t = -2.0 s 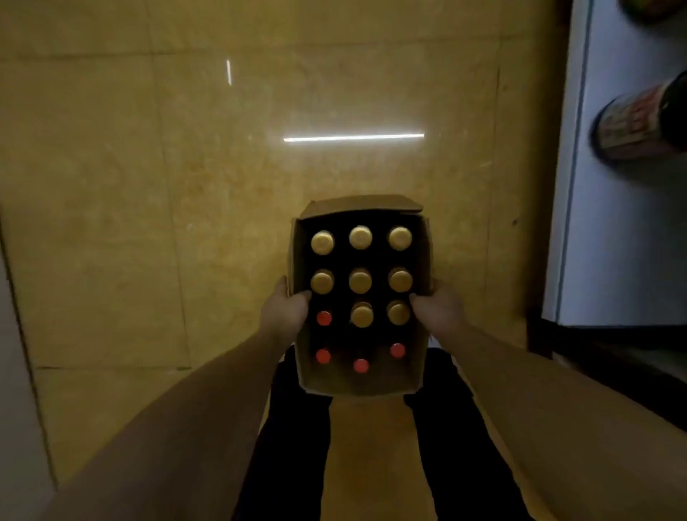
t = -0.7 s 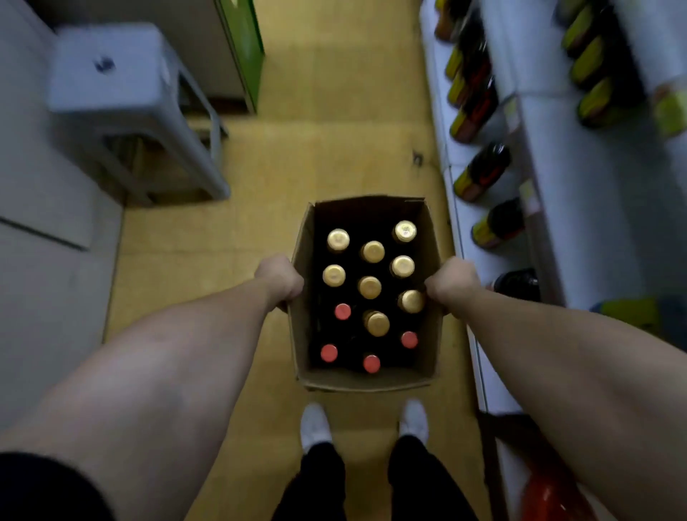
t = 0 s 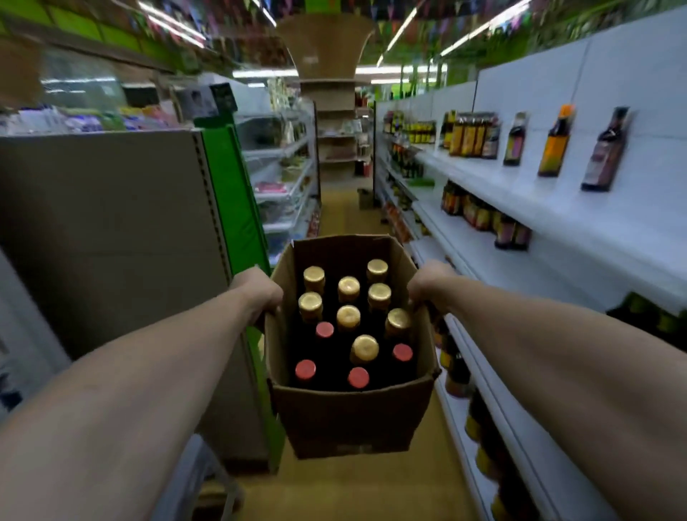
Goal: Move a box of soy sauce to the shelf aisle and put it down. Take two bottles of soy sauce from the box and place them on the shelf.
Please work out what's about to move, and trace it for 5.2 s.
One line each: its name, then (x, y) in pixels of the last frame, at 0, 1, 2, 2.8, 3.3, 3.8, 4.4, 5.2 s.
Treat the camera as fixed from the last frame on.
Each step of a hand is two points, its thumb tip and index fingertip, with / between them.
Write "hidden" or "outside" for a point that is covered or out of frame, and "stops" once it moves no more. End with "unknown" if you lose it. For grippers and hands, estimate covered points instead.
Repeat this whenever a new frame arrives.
small open cardboard box: (350, 346) (339, 195) (333, 219) (334, 259) stops
red-label soy sauce bottle: (359, 381) (342, 199) (334, 226) (333, 267) (334, 266) (335, 276) (335, 275) (331, 254)
red-label soy sauce bottle: (401, 360) (355, 190) (342, 224) (341, 267) (342, 271) (343, 275) (343, 273) (345, 251)
red-label soy sauce bottle: (306, 374) (325, 200) (325, 230) (326, 270) (326, 272) (326, 274) (326, 274) hidden
red-label soy sauce bottle: (325, 338) (332, 192) (329, 226) (329, 267) stops
left hand: (271, 308)/(271, 304) (311, 184)/(310, 182) (318, 224)/(316, 225) (320, 266)/(319, 265) (332, 266)/(331, 265) (333, 277)/(336, 276) (338, 275)/(336, 276) (335, 255)/(335, 256)
right hand: (419, 302)/(418, 297) (363, 184)/(366, 183) (348, 223)/(348, 222) (348, 266)/(349, 266) (340, 270)/(341, 269) (341, 273)/(342, 274) (340, 271)/(344, 272) (344, 250)/(344, 250)

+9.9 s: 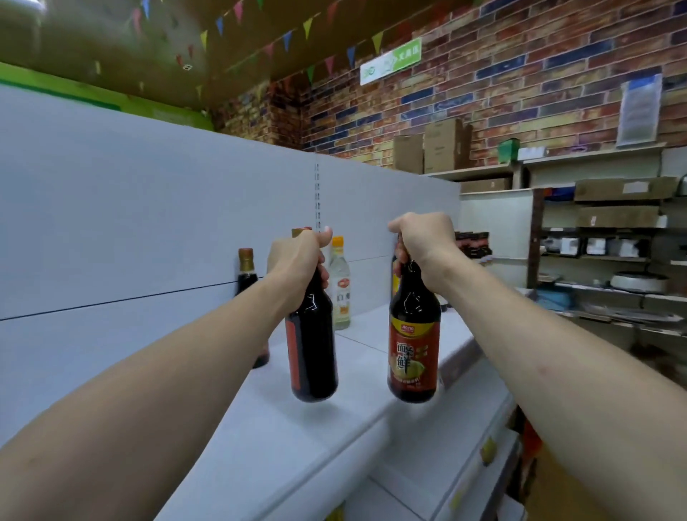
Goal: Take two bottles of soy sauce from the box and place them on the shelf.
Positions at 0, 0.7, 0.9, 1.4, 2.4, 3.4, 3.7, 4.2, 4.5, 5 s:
red-label soy sauce bottle: (310, 333) (291, 330) (286, 333) (283, 332) (286, 324) (280, 322) (279, 323) (273, 323) (274, 324) (290, 325)
red-label soy sauce bottle: (413, 328) (331, 319) (325, 322) (321, 320) (277, 310) (273, 305) stops
left hand: (330, 234)/(320, 255) (290, 246)/(281, 263) (279, 247)/(276, 271) (285, 255)/(278, 278) (292, 270)/(278, 276) (273, 278)/(271, 286) (281, 275)/(266, 276) (285, 277)/(255, 276) (283, 274)/(251, 274) (270, 315)/(219, 300)
right hand: (391, 231)/(394, 238) (312, 255)/(318, 256) (303, 256)/(311, 258) (315, 281)/(306, 271) (288, 330)/(289, 308) (286, 314)/(289, 315) (281, 358)/(270, 325) (280, 356)/(267, 329) (282, 358)/(273, 325) (305, 348)/(304, 310)

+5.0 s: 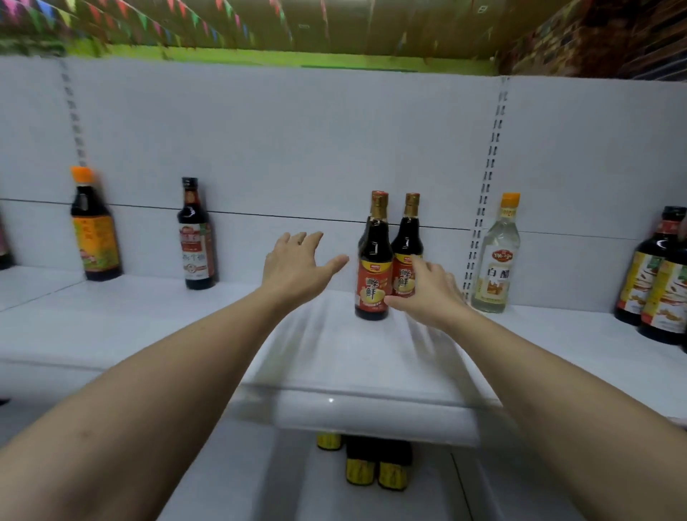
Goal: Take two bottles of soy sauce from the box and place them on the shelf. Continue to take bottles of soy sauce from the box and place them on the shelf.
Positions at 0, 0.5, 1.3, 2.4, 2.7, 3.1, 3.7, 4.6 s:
left hand: (344, 250)/(316, 227) (49, 359)/(3, 316) unknown
right hand: (380, 298)/(404, 263) (142, 341)/(173, 291) unknown

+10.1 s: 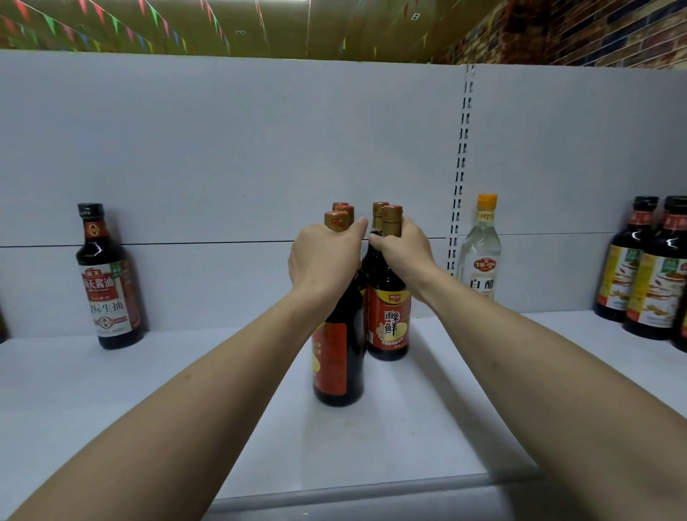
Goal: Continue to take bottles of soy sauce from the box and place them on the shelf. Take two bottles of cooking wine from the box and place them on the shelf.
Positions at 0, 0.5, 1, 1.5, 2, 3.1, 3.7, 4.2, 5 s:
red-label soy sauce bottle: (338, 325) (339, 325) (355, 322) (349, 318) (347, 317) hidden hidden hidden hidden
left hand: (360, 213)/(358, 250) (368, 213)/(360, 250) (380, 225)/(349, 237) (374, 231)/(339, 236) (379, 236)/(338, 235) outside unknown
right hand: (369, 235)/(378, 230) (382, 217)/(411, 212) (358, 314)/(357, 285) (347, 322)/(351, 283) (343, 322)/(349, 283) outside unknown

